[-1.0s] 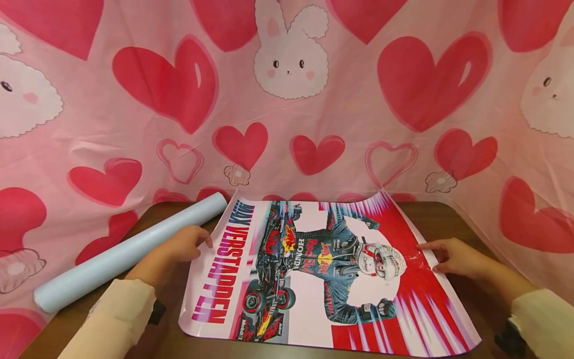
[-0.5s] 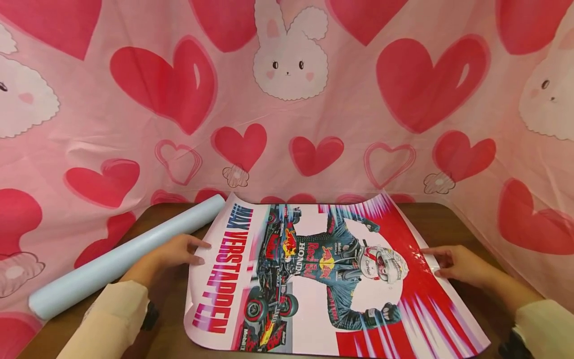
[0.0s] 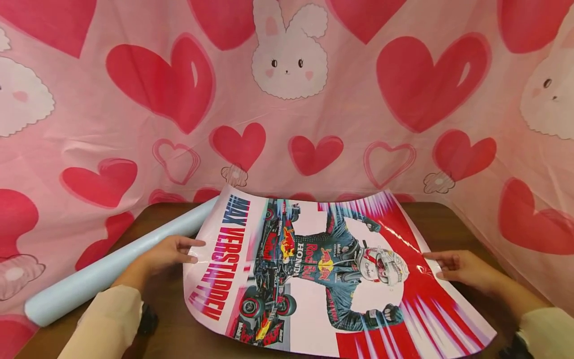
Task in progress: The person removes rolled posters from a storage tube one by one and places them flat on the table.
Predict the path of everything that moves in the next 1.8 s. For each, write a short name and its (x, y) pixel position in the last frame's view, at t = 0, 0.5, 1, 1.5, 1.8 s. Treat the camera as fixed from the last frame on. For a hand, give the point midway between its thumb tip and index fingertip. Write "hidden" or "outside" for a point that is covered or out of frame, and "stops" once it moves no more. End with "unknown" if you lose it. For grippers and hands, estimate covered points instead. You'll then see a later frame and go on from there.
right hand: (430, 267) (434, 265) (436, 265) (436, 273) (438, 276)

